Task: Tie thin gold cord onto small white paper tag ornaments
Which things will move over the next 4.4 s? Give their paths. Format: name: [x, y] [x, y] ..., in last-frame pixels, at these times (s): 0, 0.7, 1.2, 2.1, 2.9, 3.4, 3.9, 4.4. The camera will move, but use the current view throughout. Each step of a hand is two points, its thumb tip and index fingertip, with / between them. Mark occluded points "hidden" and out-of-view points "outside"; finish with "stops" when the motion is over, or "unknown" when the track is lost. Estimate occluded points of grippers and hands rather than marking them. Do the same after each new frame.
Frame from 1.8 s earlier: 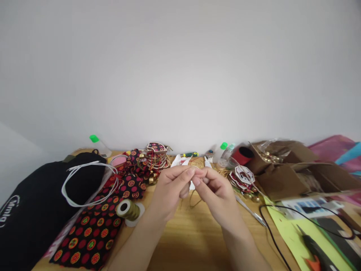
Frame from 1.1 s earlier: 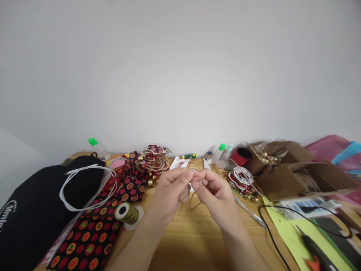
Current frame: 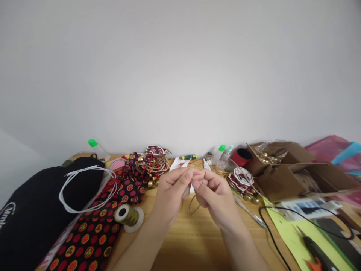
thin gold cord: [192, 196] [193, 196] [194, 196] [199, 194] [194, 181] [189, 177] [182, 190] [189, 187]
left hand: [193, 169]/[203, 176] [194, 171]/[203, 177] [193, 171]/[203, 178] [202, 178]/[204, 181] [189, 169]/[194, 180] [185, 165]/[187, 167] [186, 166]/[187, 167] [191, 172]/[195, 180]
right hand: [192, 178]/[194, 184] [195, 178]/[197, 184] [193, 179]/[197, 184] [200, 178]/[199, 181] [197, 179]/[192, 177] [196, 182]/[193, 190] [183, 206]/[184, 219] [204, 168]/[197, 168]

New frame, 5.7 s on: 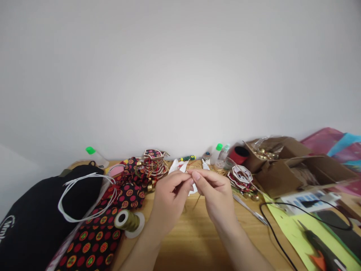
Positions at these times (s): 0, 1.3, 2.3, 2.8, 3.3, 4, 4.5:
thin gold cord: [193, 188] [196, 185] [192, 181] [191, 178] [194, 176] [197, 177] [203, 179]
left hand: [191, 178]/[197, 187] [193, 181]/[197, 186] [190, 179]/[194, 184] [190, 178]/[193, 185] [193, 173]/[191, 182] [199, 180]/[195, 193] [200, 185]/[199, 193]
right hand: [191, 174]/[187, 172] [196, 170]/[190, 174] [193, 179]/[192, 175] [193, 174]/[190, 178] [196, 171]/[197, 176] [199, 169]/[199, 176] [205, 167]/[206, 176]

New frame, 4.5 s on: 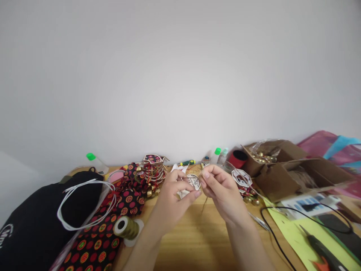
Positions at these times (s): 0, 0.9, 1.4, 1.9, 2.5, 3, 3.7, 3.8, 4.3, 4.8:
thin gold cord: [201, 183] [191, 194] [188, 200] [187, 200] [187, 200] [188, 202] [189, 203] [189, 203] [192, 190] [191, 186]
left hand: [198, 189]/[198, 197] [193, 180]/[202, 181] [186, 177]/[196, 177] [188, 176]/[196, 179] [186, 174]/[194, 179] [186, 174]/[192, 183] [186, 177]/[192, 185] [187, 177]/[193, 185] [192, 180]/[197, 188] [191, 182]/[194, 199]
right hand: [202, 170]/[204, 179] [187, 183]/[189, 192] [184, 186]/[184, 195] [186, 184]/[183, 190] [184, 183]/[185, 193] [184, 185]/[186, 193] [184, 187]/[192, 198] [184, 187]/[193, 198] [190, 184]/[191, 190] [190, 185]/[189, 193]

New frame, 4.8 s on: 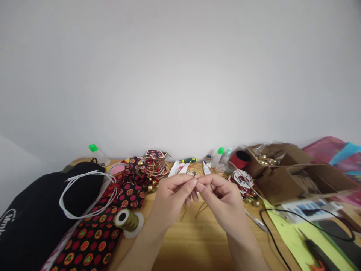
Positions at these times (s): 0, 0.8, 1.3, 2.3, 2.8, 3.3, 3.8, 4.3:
thin gold cord: [196, 184] [192, 177] [184, 188] [193, 188] [194, 184] [196, 185] [202, 188] [202, 188]
left hand: [197, 180]/[198, 197] [187, 173]/[190, 186] [182, 170]/[189, 172] [193, 182]/[201, 193] [193, 180]/[197, 196] [194, 182]/[197, 194] [197, 186]/[202, 195] [197, 188]/[203, 197]
right hand: [196, 183]/[195, 191] [197, 178]/[194, 182] [185, 196]/[183, 208] [193, 182]/[189, 177] [197, 176]/[189, 180] [197, 178]/[197, 181] [203, 176]/[203, 186] [203, 177]/[203, 186]

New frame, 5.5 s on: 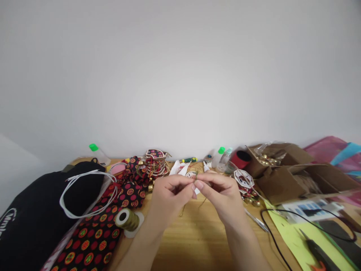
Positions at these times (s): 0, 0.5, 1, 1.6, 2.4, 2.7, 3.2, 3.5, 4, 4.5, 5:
thin gold cord: [195, 184] [193, 185] [199, 180] [205, 185] [202, 196] [198, 189] [193, 203] [190, 204] [191, 205] [190, 202] [199, 197]
left hand: [194, 184]/[196, 195] [193, 186]/[192, 201] [197, 180]/[198, 186] [207, 188]/[197, 198] [191, 182]/[193, 184] [199, 182]/[208, 191] [194, 182]/[209, 177] [192, 179]/[209, 180] [191, 178]/[206, 183] [189, 180]/[204, 177] [181, 172]/[190, 168]
right hand: [194, 183]/[196, 178] [193, 182]/[191, 183] [201, 176]/[199, 182] [206, 171]/[205, 179] [203, 177]/[203, 187] [196, 185]/[197, 195] [190, 190]/[190, 201] [186, 190]/[186, 198] [187, 188]/[186, 195] [189, 186]/[192, 196] [200, 180]/[202, 191]

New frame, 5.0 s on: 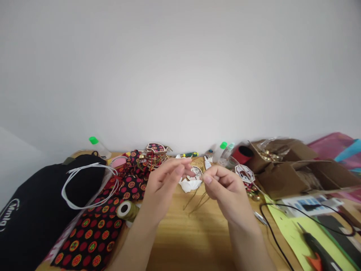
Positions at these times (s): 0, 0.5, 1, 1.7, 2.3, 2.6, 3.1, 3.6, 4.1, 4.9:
thin gold cord: [201, 191] [210, 189] [217, 188] [220, 188] [218, 188] [218, 188] [217, 188] [202, 192] [199, 197] [193, 198]
left hand: [183, 166]/[192, 162] [208, 192]/[208, 170] [205, 189]/[211, 183] [206, 196]/[210, 177] [207, 199]/[210, 183] [207, 199]/[210, 186] [209, 204]/[211, 185] [200, 179]/[207, 175] [198, 178]/[209, 175] [193, 172]/[206, 177]
right hand: [203, 174]/[204, 185] [215, 169]/[214, 179] [229, 165]/[231, 179] [232, 166]/[235, 179] [233, 168]/[234, 181] [232, 168]/[233, 180] [231, 170]/[233, 182] [204, 181]/[206, 191] [195, 181]/[198, 193] [192, 182]/[193, 191]

